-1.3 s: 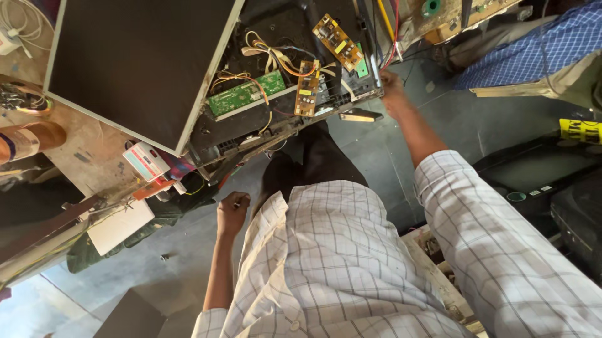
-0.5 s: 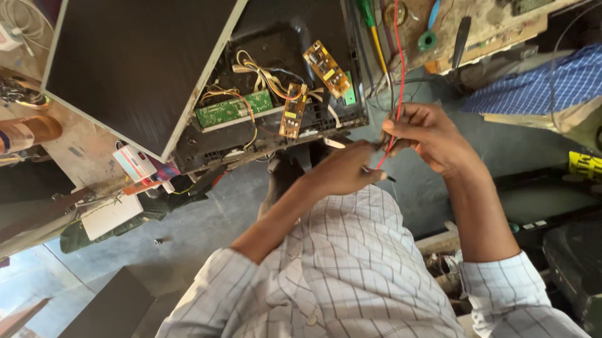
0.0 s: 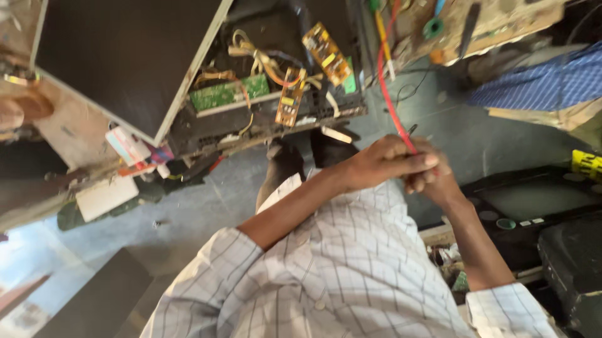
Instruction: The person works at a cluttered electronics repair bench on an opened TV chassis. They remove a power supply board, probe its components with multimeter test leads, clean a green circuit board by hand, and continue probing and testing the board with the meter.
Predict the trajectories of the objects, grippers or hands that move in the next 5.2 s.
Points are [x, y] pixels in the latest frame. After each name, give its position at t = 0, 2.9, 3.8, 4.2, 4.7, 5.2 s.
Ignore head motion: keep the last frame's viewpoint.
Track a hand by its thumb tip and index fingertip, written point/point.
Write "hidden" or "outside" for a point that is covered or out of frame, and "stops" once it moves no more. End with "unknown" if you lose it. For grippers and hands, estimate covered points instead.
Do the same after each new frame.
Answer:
red multimeter probe with lead: [408, 143] hidden [328, 163] [343, 148] stops
black multimeter probe with lead: [406, 137] [261, 203] [257, 185] [259, 181] stops
left hand: [431, 159]/[441, 169] [275, 199]/[258, 183] [269, 172]/[260, 161] [272, 170]/[264, 158] stops
right hand: [405, 164]/[398, 147] [388, 68]/[380, 77] [312, 161]/[315, 152] [331, 145]/[334, 136] stops

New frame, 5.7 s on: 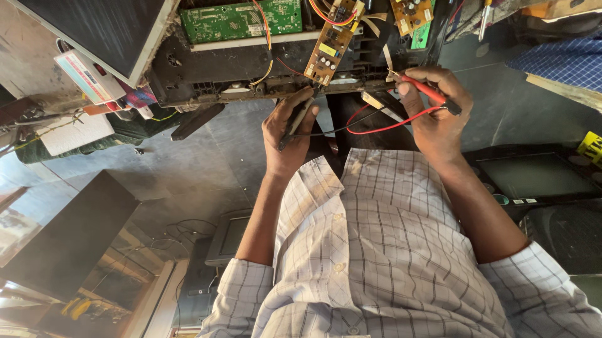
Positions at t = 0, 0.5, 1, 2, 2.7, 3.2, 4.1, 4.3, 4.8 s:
red multimeter probe with lead: [426, 91] [422, 91] [419, 92] [365, 120] [355, 122] [355, 119] [355, 120] [355, 120] [349, 112]
black multimeter probe with lead: [297, 119] [296, 118] [296, 116] [295, 109] [295, 111] [296, 107] stops
left hand: [317, 108]/[309, 90] [316, 106]/[308, 90] [318, 104]/[309, 87] [317, 99]/[309, 81] [317, 100]/[310, 81] [317, 96]/[311, 79] stops
right hand: [402, 86]/[410, 75] [397, 86]/[405, 77] [394, 88]/[403, 78] [352, 115]/[351, 101] [342, 117]/[339, 102] [342, 114]/[339, 100] [341, 114]/[338, 100] [341, 115]/[338, 100] [339, 109]/[334, 92]

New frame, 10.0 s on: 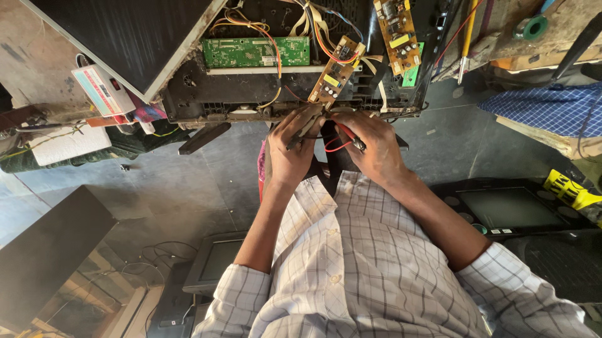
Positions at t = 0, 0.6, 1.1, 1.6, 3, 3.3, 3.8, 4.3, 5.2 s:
red multimeter probe with lead: [349, 134] [348, 133] [349, 133] [349, 132] [347, 131] [346, 134] [352, 154] [350, 179] [436, 188]
black multimeter probe with lead: [303, 130] [301, 129] [303, 129] [302, 127] [301, 127] [300, 129] [301, 143] [338, 176] [416, 195]
left hand: [321, 120]/[318, 105] [319, 118]/[315, 104] [321, 118]/[317, 104] [321, 117]/[318, 103] [319, 118]/[316, 105] [318, 121]/[315, 106] [319, 135]/[316, 121] [337, 179]/[339, 167] [125, 146]/[118, 145]
right hand: [339, 133]/[334, 117] [338, 132]/[332, 115] [341, 136]/[333, 115] [339, 132]/[333, 114] [339, 133]/[332, 114] [339, 134]/[332, 117] [343, 149]/[334, 133] [354, 185]/[341, 165] [435, 200]/[418, 186]

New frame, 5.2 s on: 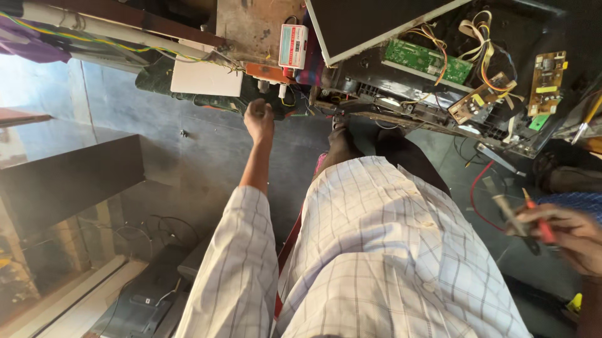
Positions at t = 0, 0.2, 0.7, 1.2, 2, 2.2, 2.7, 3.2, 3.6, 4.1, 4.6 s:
red multimeter probe with lead: [540, 221] [483, 232] [436, 218] [426, 208] [418, 192] [414, 187] [421, 168] hidden hidden hidden hidden
black multimeter probe with lead: [515, 223] [472, 231] hidden hidden hidden hidden [414, 164] hidden hidden hidden hidden
black power plug with cord: [262, 88] [259, 88] [256, 87] [242, 98] [240, 36] [239, 39] [241, 46] [248, 44] stops
left hand: [268, 99]/[262, 96] [266, 89]/[253, 83] [267, 84]/[255, 78] [250, 93]/[240, 86] [253, 34]/[233, 20] [255, 39]/[237, 26] [254, 46]/[225, 25] [315, 55]/[293, 29] [463, 130]/[459, 97] [481, 123]/[490, 85] [474, 121]/[478, 91]
right hand: [537, 232]/[520, 217] [491, 246]/[473, 230] [431, 241]/[426, 224] [417, 230]/[411, 218] [408, 197]/[408, 189] [406, 189]/[406, 183] [408, 185]/[413, 174] [504, 100]/[506, 84] [511, 74]/[516, 73] [522, 83]/[527, 82] [506, 82]/[518, 68]

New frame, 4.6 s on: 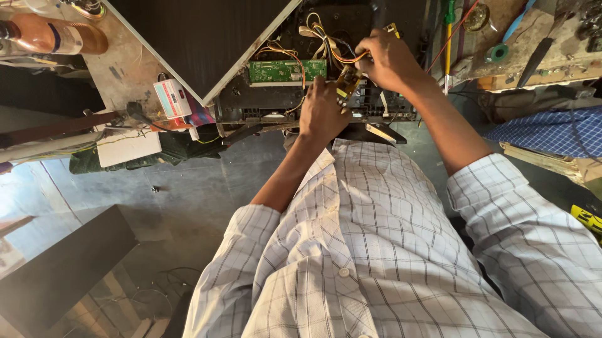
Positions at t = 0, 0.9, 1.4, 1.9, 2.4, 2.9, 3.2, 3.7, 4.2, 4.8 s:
narrow brown power supply board: [346, 84] [329, 92] [325, 94] [318, 93] [139, 91] [130, 75] [123, 71] hidden hidden hidden
red stool with pink cloth: hidden hidden hidden hidden hidden hidden hidden [317, 195] [309, 219] hidden
left hand: [345, 110]/[334, 84] [324, 126]/[313, 110] [309, 127]/[304, 104] [308, 128]/[302, 111] [159, 101]/[156, 104] [151, 85]/[133, 93] [130, 88]/[106, 79] [272, 182]/[265, 173] [294, 174]/[293, 167] [300, 159]/[299, 152]
right hand: [356, 67]/[359, 52] [346, 78]/[344, 73] [343, 80]/[339, 76] [345, 73]/[341, 68] [356, 70]/[359, 70] [386, 81]/[398, 71] [361, 131]/[363, 124] [324, 177]/[325, 170] [313, 194]/[316, 187] [309, 177]/[314, 169]

